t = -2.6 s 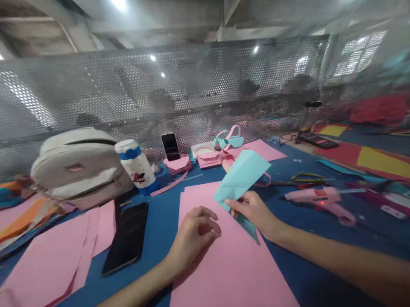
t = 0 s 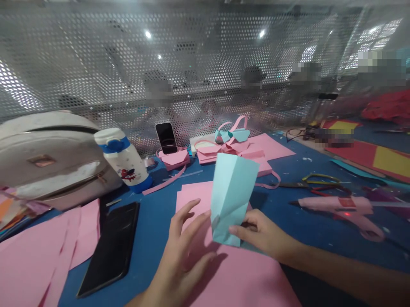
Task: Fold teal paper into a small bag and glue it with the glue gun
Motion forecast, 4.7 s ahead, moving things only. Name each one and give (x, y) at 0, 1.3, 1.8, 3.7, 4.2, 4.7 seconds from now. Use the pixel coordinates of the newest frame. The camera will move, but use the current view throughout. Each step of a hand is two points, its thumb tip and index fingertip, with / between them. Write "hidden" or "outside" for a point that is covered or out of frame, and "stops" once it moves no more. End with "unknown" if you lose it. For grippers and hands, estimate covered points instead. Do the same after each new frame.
folded teal paper: (231, 209) (217, 214) (234, 221) (241, 225) stops
left hand: (210, 247)/(208, 215) (204, 242)/(218, 243) (203, 233)/(204, 206) unknown
right hand: (225, 229)/(225, 244) (226, 254)/(222, 254) (230, 239)/(219, 255) (230, 225)/(229, 250) (231, 230)/(217, 249) (230, 233)/(219, 252)

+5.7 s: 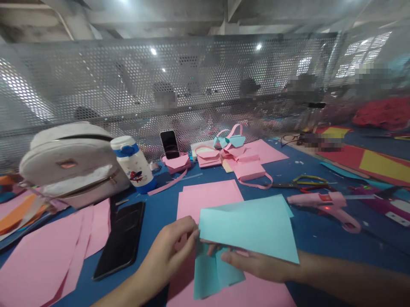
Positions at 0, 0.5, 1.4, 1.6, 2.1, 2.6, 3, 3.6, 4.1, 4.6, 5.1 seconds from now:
folded teal paper: (234, 235) (239, 236) (238, 238) (240, 240) (238, 238) (240, 235) (241, 229) (239, 228) (215, 217) (216, 212) (212, 211)
left hand: (199, 231)/(195, 249) (198, 236)/(194, 256) (203, 234)/(192, 254) (200, 234)/(191, 254) (200, 230)/(186, 256) (195, 232)/(190, 251) (197, 280)/(180, 305) (184, 281)/(189, 291) (192, 224)/(195, 195) (205, 257)/(221, 231) (200, 264)/(221, 230)
right hand: (221, 255)/(209, 256) (220, 235)/(208, 263) (219, 242)/(206, 263) (218, 246)/(205, 267) (222, 239)/(205, 269) (219, 232)/(210, 265) (222, 225)/(210, 254) (223, 227)/(209, 249) (220, 284)/(196, 273) (252, 199)/(249, 186) (225, 211)/(223, 194)

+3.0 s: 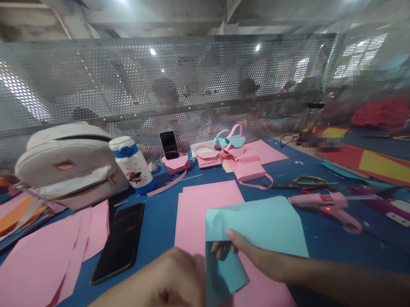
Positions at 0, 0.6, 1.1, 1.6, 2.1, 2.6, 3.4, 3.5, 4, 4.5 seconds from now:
folded teal paper: (242, 230) (241, 230) (216, 219) (217, 213) (213, 212) (201, 203) (210, 209) (207, 217) (209, 221) (208, 217)
left hand: (198, 283)/outside (186, 284)/(190, 295) (192, 226)/(196, 196) (206, 259)/(223, 233) (201, 266)/(222, 232) (190, 236)/(208, 218) (183, 244)/(207, 223) (177, 244)/(203, 217) (200, 263)/(227, 245) (200, 259)/(226, 255)
right hand: (223, 227)/(211, 256) (224, 229)/(210, 251) (222, 286)/(197, 276) (254, 200)/(251, 187) (225, 212)/(224, 195) (227, 211)/(227, 185) (231, 216)/(226, 218) (232, 216)/(227, 217) (231, 222)/(226, 224) (234, 216)/(232, 218)

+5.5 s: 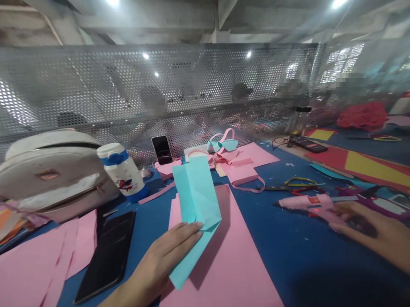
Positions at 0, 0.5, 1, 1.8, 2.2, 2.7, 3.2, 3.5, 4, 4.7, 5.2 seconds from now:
folded teal paper: (199, 215) (186, 205) stops
pink glue gun: (299, 209) (274, 214) (237, 213) (237, 213) (236, 212) (238, 210) (239, 208) (241, 207) (244, 206) (244, 204) (248, 203)
left hand: (182, 254)/(201, 234) (177, 238)/(192, 220) (179, 239)/(193, 220) (179, 239)/(193, 221) (180, 239)/(194, 221) (178, 239)/(193, 221) (179, 239)/(193, 221) (178, 239)/(192, 220) (179, 238)/(193, 220) (178, 240)/(191, 220) (178, 242)/(191, 219)

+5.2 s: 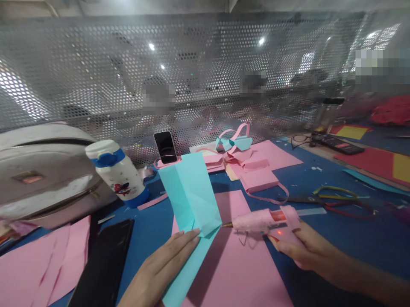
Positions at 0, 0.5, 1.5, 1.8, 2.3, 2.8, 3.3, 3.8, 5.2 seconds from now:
pink glue gun: (274, 224) (270, 224) (269, 233) (267, 240) (270, 238) (271, 232) (273, 229) (272, 225) (268, 223)
right hand: (269, 236)/(254, 225) (266, 235)/(253, 224) (271, 248)/(253, 229) (269, 257)/(251, 237) (271, 255)/(256, 235) (272, 248)/(259, 227) (271, 242)/(253, 225) (271, 237)/(256, 226) (268, 237)/(273, 246)

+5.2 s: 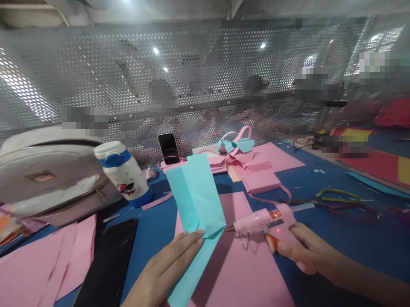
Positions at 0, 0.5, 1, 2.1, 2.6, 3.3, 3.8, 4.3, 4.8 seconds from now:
folded teal paper: (199, 221) (198, 221) (198, 221) (195, 222) (196, 223) (214, 253) (201, 248) (209, 249) (216, 252)
pink glue gun: (270, 224) (271, 219) (273, 215) (330, 212) (348, 227) (379, 250) stops
left hand: (185, 269)/(203, 243) (185, 271)/(202, 242) (185, 270)/(202, 242) (186, 271)/(200, 242) (185, 270)/(201, 242) outside/(218, 280) (160, 260)/(153, 235) (194, 303)/(192, 251) outside/(205, 263)
right hand: (271, 237)/(275, 248) (272, 230)/(277, 241) (274, 229)/(276, 238) (336, 230)/(331, 231) (351, 244)/(349, 249) (299, 290)/(250, 280) (223, 269)/(221, 276) (218, 257)/(221, 259) (217, 262)/(219, 259)

